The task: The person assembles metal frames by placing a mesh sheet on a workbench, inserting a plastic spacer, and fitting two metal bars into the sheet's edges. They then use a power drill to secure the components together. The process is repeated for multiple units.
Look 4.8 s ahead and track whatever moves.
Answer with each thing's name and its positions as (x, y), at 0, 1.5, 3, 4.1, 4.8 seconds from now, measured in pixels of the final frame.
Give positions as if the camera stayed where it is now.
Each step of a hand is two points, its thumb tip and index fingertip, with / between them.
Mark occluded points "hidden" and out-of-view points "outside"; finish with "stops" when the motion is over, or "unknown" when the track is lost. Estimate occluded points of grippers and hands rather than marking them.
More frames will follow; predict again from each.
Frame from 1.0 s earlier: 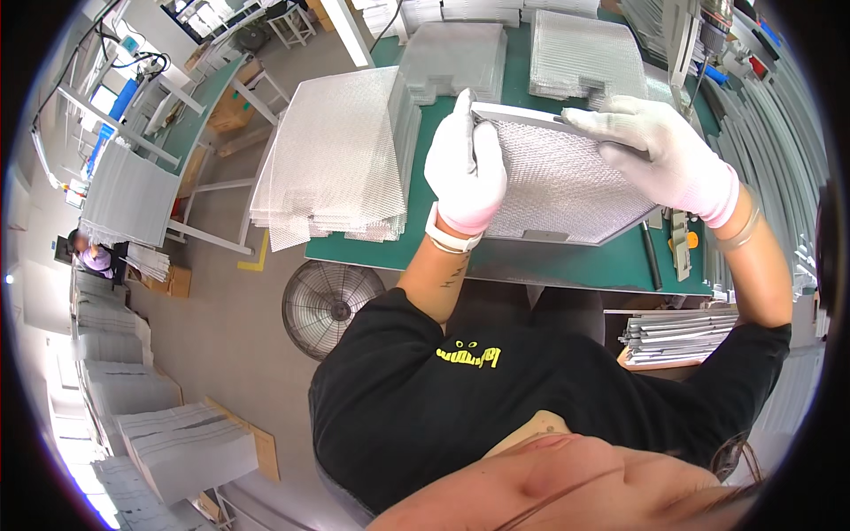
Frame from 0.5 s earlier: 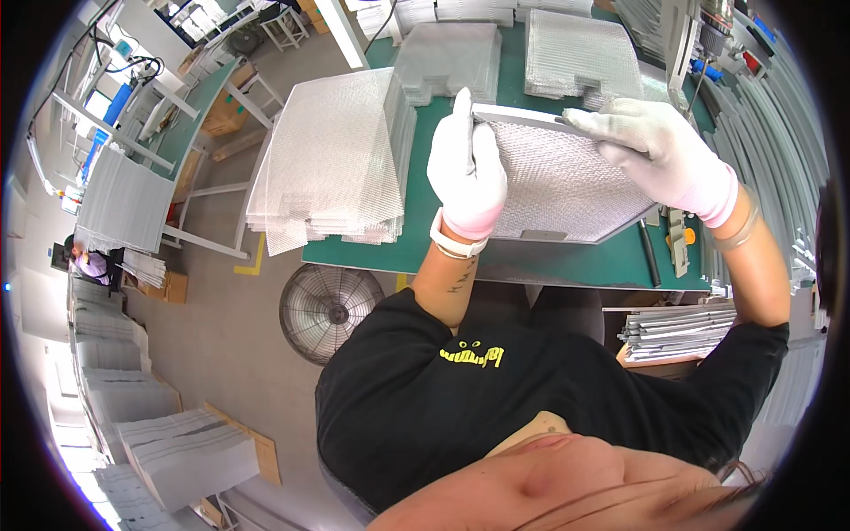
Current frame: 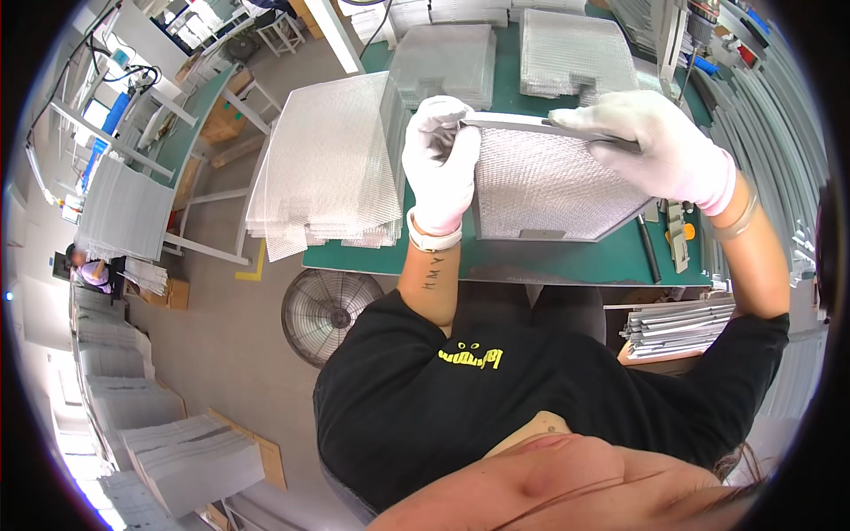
metal-framed mesh filter panel: (551, 181) (562, 166) (558, 157) hidden (544, 171)
orange power drill with gray screw feeder: (701, 19) hidden (732, 116) (725, 115) (748, 147)
black-handled hammer: (645, 244) (799, 226) (656, 235) stops
left hand: (474, 133)/(455, 107) (664, 189)/(668, 138) (661, 194)/(656, 184) (659, 204)/(659, 200) (638, 236)/(637, 227)
right hand: (604, 144)/(565, 115) (766, 260)/(780, 211) unknown

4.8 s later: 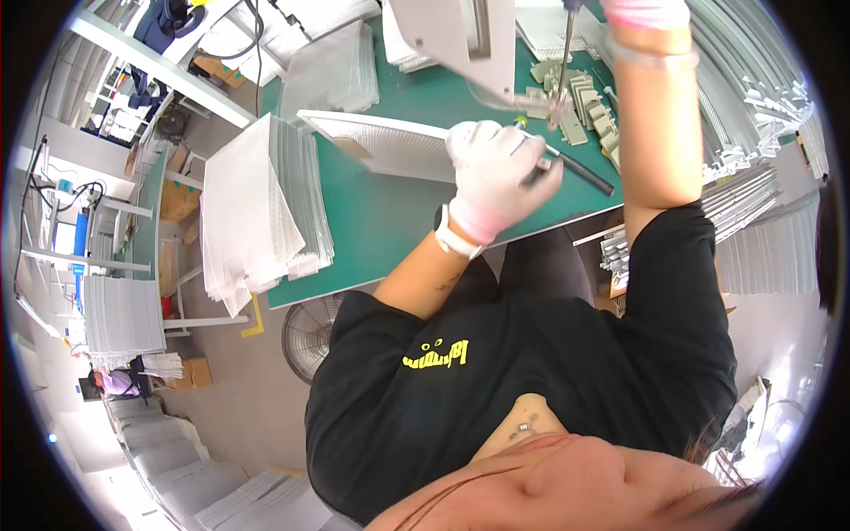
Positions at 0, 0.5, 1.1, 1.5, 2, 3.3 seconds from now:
metal-framed mesh filter panel: (414, 149) (445, 214) (489, 230) (507, 259) (508, 265) hidden
orange power drill with gray screw feeder: (572, 8) (552, 18) (535, 15) (534, 51) (515, 104) (534, 87)
left hand: (549, 172)/(541, 163) (441, 272)/(437, 251) (440, 165)/(423, 160) (494, 236)/(479, 224) (485, 255)/(490, 229) (506, 281)/(504, 253)

